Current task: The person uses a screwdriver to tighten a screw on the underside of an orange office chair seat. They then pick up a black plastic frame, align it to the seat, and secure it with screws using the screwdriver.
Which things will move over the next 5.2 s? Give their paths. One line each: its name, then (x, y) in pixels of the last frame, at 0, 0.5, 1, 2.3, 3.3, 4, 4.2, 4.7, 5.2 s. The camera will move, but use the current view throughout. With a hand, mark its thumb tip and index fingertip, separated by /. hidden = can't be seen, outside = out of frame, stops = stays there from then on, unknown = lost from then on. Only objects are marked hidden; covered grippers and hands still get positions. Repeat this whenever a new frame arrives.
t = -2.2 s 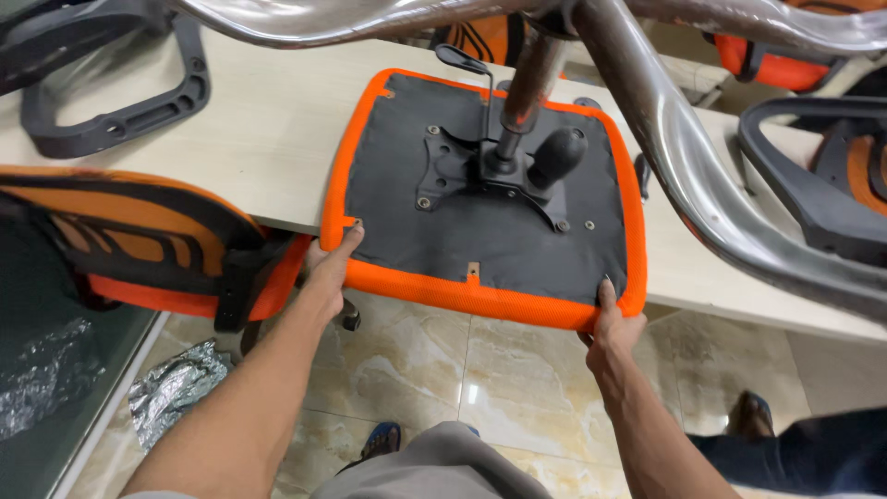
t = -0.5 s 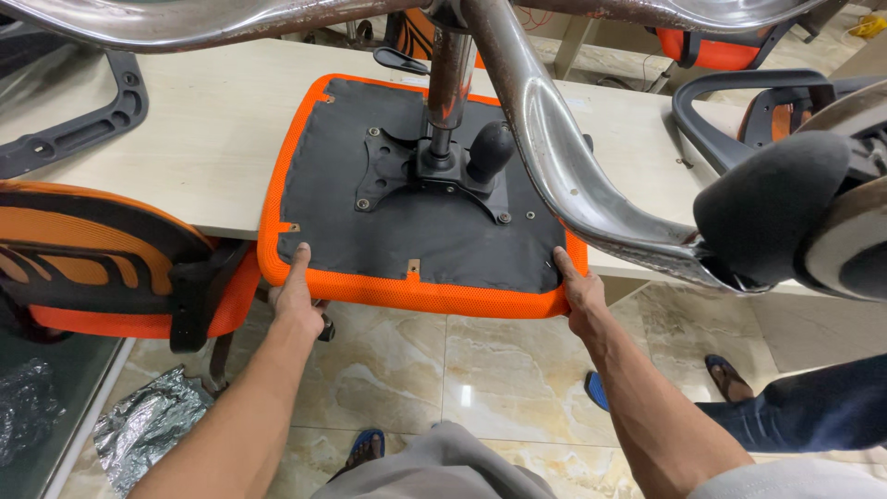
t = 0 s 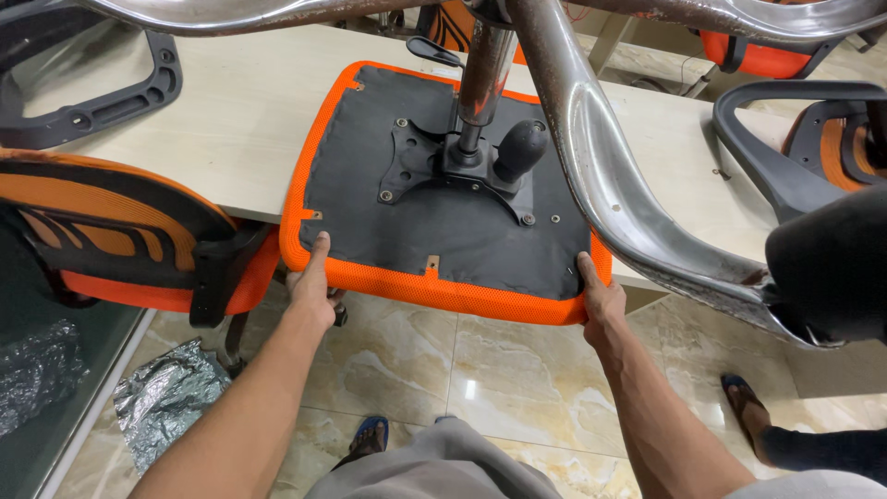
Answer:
orange office chair seat with chrome base: (449, 191) (451, 193) (457, 195) (477, 157) stops
black armrest frame with deep recessed holes: (90, 80) (90, 80) (90, 80) (90, 80) (90, 80) (126, 49) (118, 36) outside outside
black armrest frame with grey trim and lattice bar: (39, 42) (39, 42) (39, 42) (39, 42) (39, 42) outside outside outside (29, 21)
left hand: (325, 237)/(318, 249) (328, 239)/(313, 249) (331, 246)/(326, 259) (193, 95)/(199, 89) (61, 60)/(57, 39) (70, 73)/(46, 56) (62, 49)/(41, 57) (74, 46)/(57, 61) (115, 95)/(109, 84)
right hand: (583, 256)/(585, 263) (586, 258)/(587, 262) (597, 265)/(595, 279) (268, 165)/(265, 155) (139, 100)/(157, 111) (152, 91)/(180, 113) (167, 74)/(192, 94) (180, 13)/(199, 16) outside

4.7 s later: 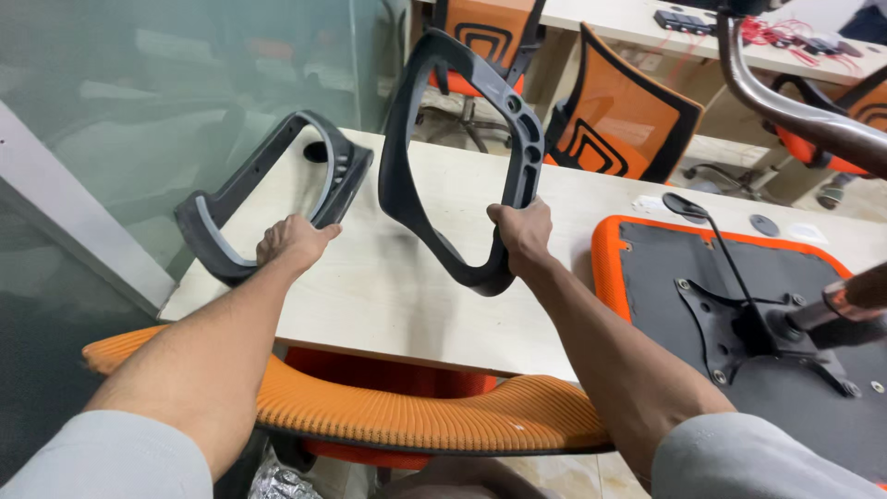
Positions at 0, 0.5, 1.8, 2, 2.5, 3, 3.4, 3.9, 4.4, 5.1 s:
black armrest frame with deep recessed holes: (460, 159) (519, 152) (514, 238) (519, 211) (498, 225) (485, 223) (475, 221) (478, 240) stops
black armrest frame with grey trim and lattice bar: (274, 194) (288, 204) (463, 295) (463, 295) (321, 193) (366, 168) (504, 141) (721, 416) hidden outside
left hand: (340, 233)/(310, 244) (348, 266)/(331, 249) (437, 137)/(419, 126) (339, 209)/(308, 196) (352, 276)/(323, 260) (360, 237)/(339, 232) (384, 129)/(371, 141) (240, 114)/(279, 127) (178, 157)/(243, 178) (472, 302)/(497, 319)
right hand: (493, 216)/(505, 215) (565, 232)/(588, 215) (557, 288)/(569, 268) (554, 270)/(563, 266) (542, 272)/(543, 280) (516, 272)/(517, 287) (497, 267)/(492, 285) (476, 226)/(442, 256) (560, 211)/(495, 245) outside/(806, 418)

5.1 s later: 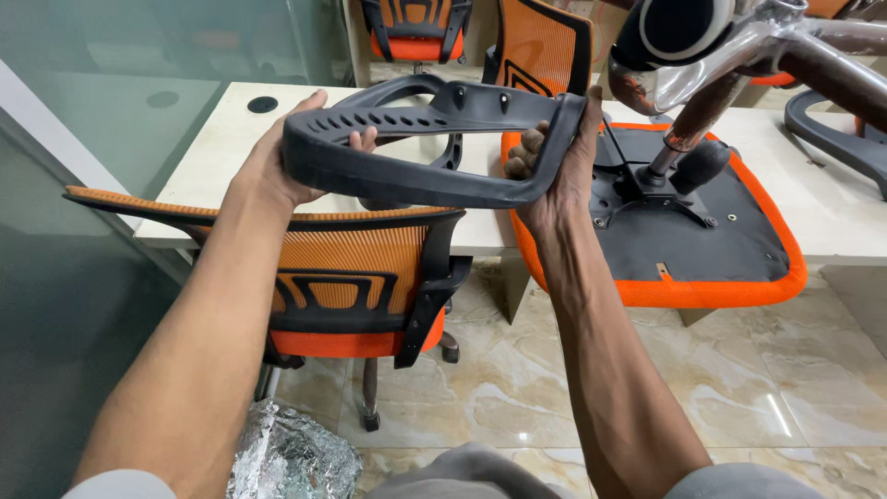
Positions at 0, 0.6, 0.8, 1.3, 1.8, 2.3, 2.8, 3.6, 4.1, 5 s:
black armrest frame with grey trim and lattice bar: (437, 144) (556, 181) (578, 183) (715, 268) (684, 318) (596, 332) (614, 313) (607, 315) (597, 328) (598, 303)
left hand: (315, 85)/(355, 121) (424, 143)/(424, 156) (455, 130)/(448, 155) (570, 153)/(573, 177) (570, 241)/(560, 273) (521, 265)/(513, 291) (514, 253)/(508, 276) (524, 237)/(506, 270) (524, 251)/(512, 269) (508, 136)/(486, 140)
right hand: (608, 92)/(548, 126) (690, 150)/(623, 166) (729, 165)/(658, 176) (747, 190)/(733, 175) (602, 266)/(603, 265) (622, 298)/(606, 300) (625, 276)/(617, 282) (573, 323)/(596, 272) (595, 333)/(599, 298) (569, 298)/(561, 270)

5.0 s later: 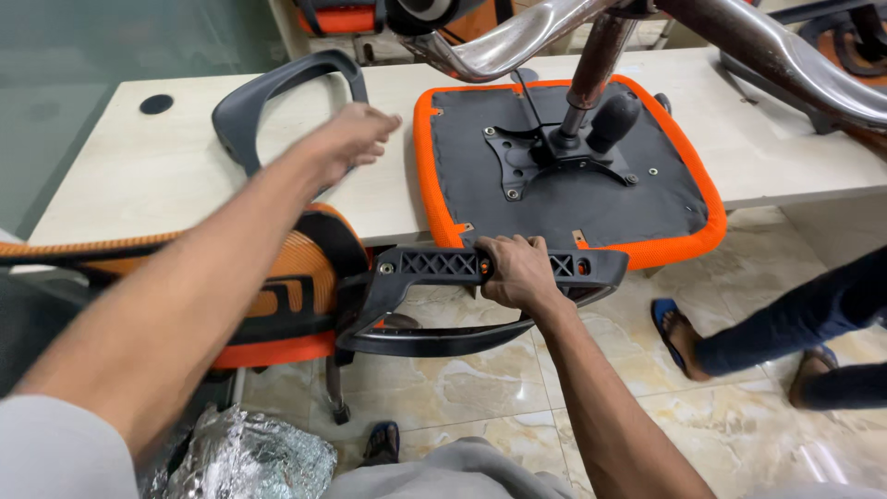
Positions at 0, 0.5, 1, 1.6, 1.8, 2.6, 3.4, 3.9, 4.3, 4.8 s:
black armrest frame with deep recessed holes: (288, 114) (295, 119) (287, 94) (301, 101) (294, 92) (223, 92) (159, 123) (106, 87) (124, 54) (196, 30)
black armrest frame with grey trim and lattice bar: (478, 294) (482, 283) (469, 282) (486, 308) (498, 306) (441, 180) (316, 113) (341, 140) (323, 144) (323, 144)
left hand: (400, 120)/(387, 125) (342, 197)/(323, 185) (338, 129)/(318, 144) (300, 62)/(296, 100) (286, 50)/(284, 90) (258, 131)/(231, 152) (175, 146)/(165, 168) (109, 92)/(117, 119) (93, 18)/(123, 68) outside/(265, 37)
right hand: (486, 282)/(478, 253) (496, 277)/(479, 246) (498, 280)/(476, 246) (516, 298)/(495, 261) (517, 292)/(500, 259) (471, 187)/(523, 167) (308, 116)/(315, 99) (330, 191)/(326, 174) (285, 165)/(284, 123) (267, 112)/(278, 76)

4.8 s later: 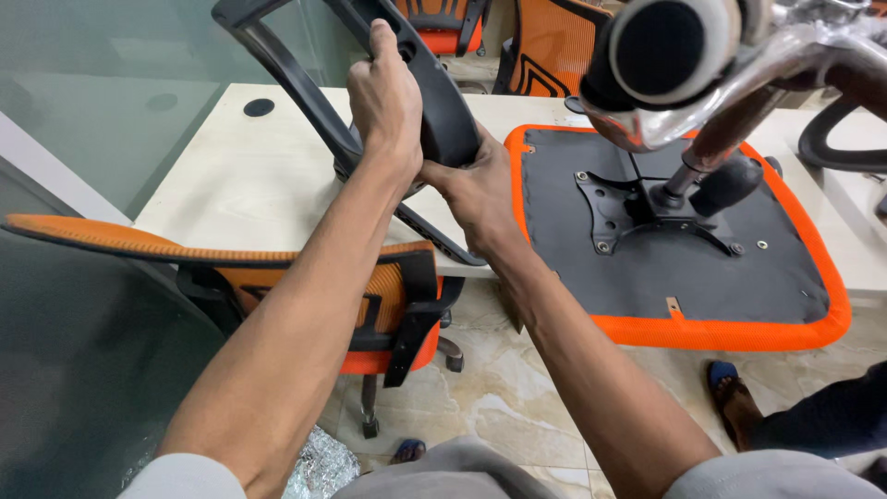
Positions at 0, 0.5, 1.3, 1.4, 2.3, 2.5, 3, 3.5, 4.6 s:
black armrest frame with deep recessed holes: (363, 76) (488, 180) (725, 287) (752, 295) (679, 378) (631, 371) (573, 360) (567, 359) (573, 371)
left hand: (375, 23)/(415, 82) (517, 121)/(543, 180) (769, 224)/(756, 242) (824, 244)/(807, 268) (704, 333)/(717, 357) (654, 328)/(665, 349) (597, 301)/(598, 327) (591, 294)/(594, 335) (598, 318)/(596, 337)
right hand: (411, 163)/(425, 127) (577, 261)/(582, 207) outside outside (834, 409)/(841, 369) (777, 356)/(763, 338) (704, 357)/(703, 351) (682, 361)/(712, 339) (677, 376)/(696, 368)

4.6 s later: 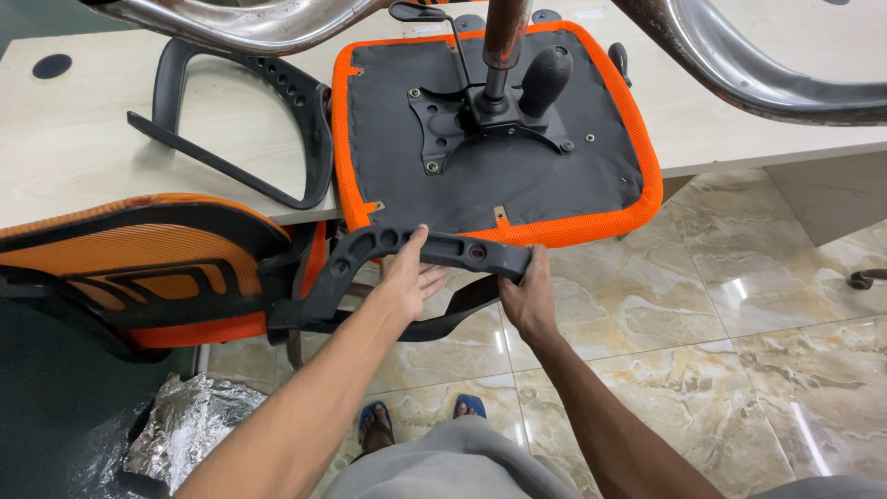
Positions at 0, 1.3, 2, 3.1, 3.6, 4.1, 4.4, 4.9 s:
orange office chair seat with chrome base: (492, 134) (484, 140) (489, 165) (460, 161) (442, 162) (450, 144) (423, 140) (442, 135)
black armrest frame with deep recessed holes: (409, 283) (407, 297) (399, 285) (382, 344) (389, 351) (355, 315) (389, 296) (410, 292)
left hand: (425, 227)/(438, 247) (394, 232)/(393, 250) (361, 202)/(382, 227) (398, 290)/(394, 311) (395, 310)/(396, 313) (325, 248)/(327, 258) (379, 243)/(385, 247) (396, 234)/(404, 249)
right hand: (498, 266)/(517, 256) (603, 195)/(631, 198) (581, 259)/(619, 274) (573, 194)/(578, 204) (571, 177)/(573, 183) (564, 211)/(564, 238) (498, 220)/(501, 242) (547, 195)/(544, 205)

